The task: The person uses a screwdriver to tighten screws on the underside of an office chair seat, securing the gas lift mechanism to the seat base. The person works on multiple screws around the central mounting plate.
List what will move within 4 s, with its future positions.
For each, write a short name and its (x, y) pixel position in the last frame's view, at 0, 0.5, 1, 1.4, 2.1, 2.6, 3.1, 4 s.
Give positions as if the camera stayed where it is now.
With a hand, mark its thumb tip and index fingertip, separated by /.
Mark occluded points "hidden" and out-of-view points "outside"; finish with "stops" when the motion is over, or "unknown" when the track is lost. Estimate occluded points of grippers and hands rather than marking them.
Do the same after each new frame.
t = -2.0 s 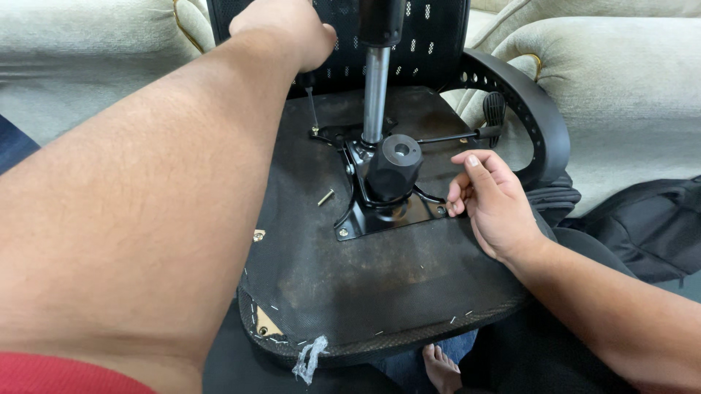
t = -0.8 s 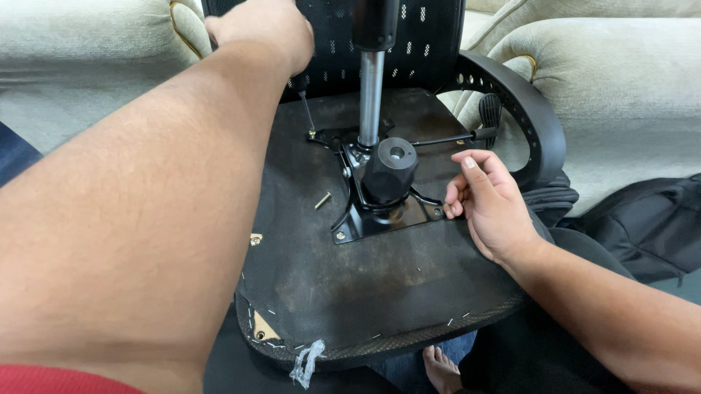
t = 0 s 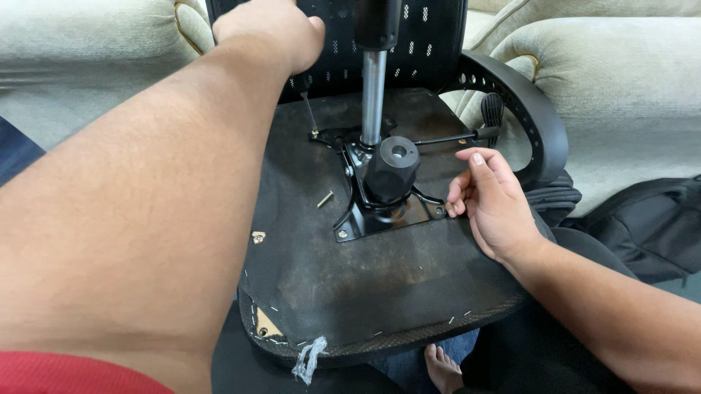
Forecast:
left hand: (306, 25)/(284, 24) (317, 33)/(293, 18) (312, 30)/(289, 26) (314, 36)/(297, 21) (302, 36)/(280, 9) (306, 41)/(291, 27) (307, 33)/(285, 36) (299, 46)/(272, 29)

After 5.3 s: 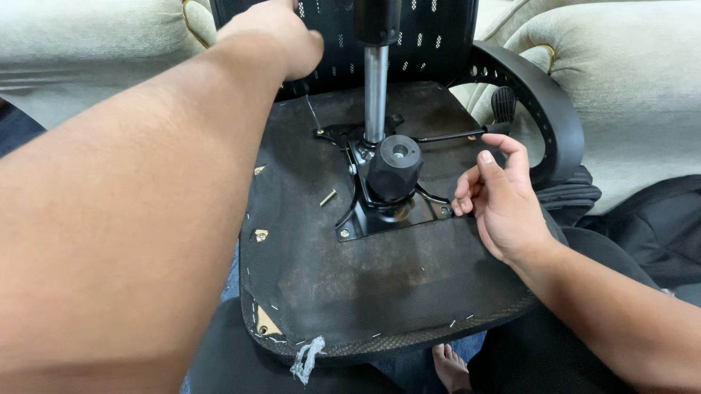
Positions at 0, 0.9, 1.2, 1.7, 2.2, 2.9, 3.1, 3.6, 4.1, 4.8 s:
left hand: (308, 43)/(286, 11) (335, 38)/(315, 32) (331, 29)/(304, 18) (333, 42)/(313, 25) (334, 43)/(313, 31) (319, 33)/(302, 17) (318, 48)/(309, 43) (319, 31)/(297, 35) (300, 45)/(291, 29) (307, 46)/(296, 37)
right hand: (485, 156)/(482, 139) (486, 157)/(480, 141) (486, 156)/(481, 140) (485, 155)/(472, 147) (482, 156)/(463, 161) stops

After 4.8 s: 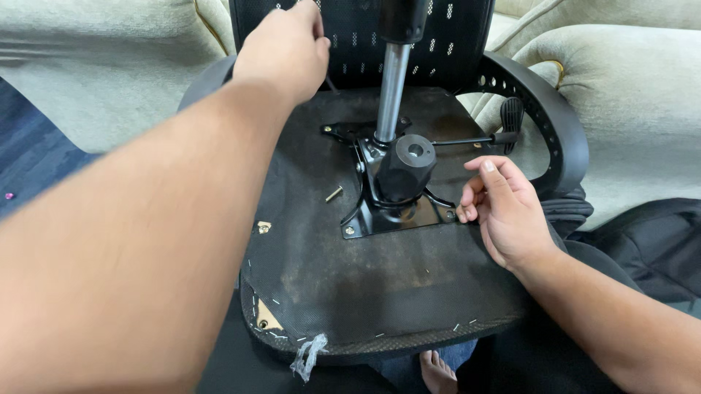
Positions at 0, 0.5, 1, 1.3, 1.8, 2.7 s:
black-handled screwdriver: (328, 79) (364, 176) (478, 264) (510, 210) (531, 172) (504, 169)
left hand: (322, 44)/(312, 34) (357, 191)/(361, 150) (498, 292)/(521, 252) (489, 311)/(469, 238) (438, 303)/(413, 273) (385, 280)/(359, 259)
right hand: (487, 164)/(470, 167) (475, 174)/(468, 166) (456, 277)/(479, 209) (485, 215)/(507, 197) (530, 173)/(574, 155) (509, 171)/(548, 149)

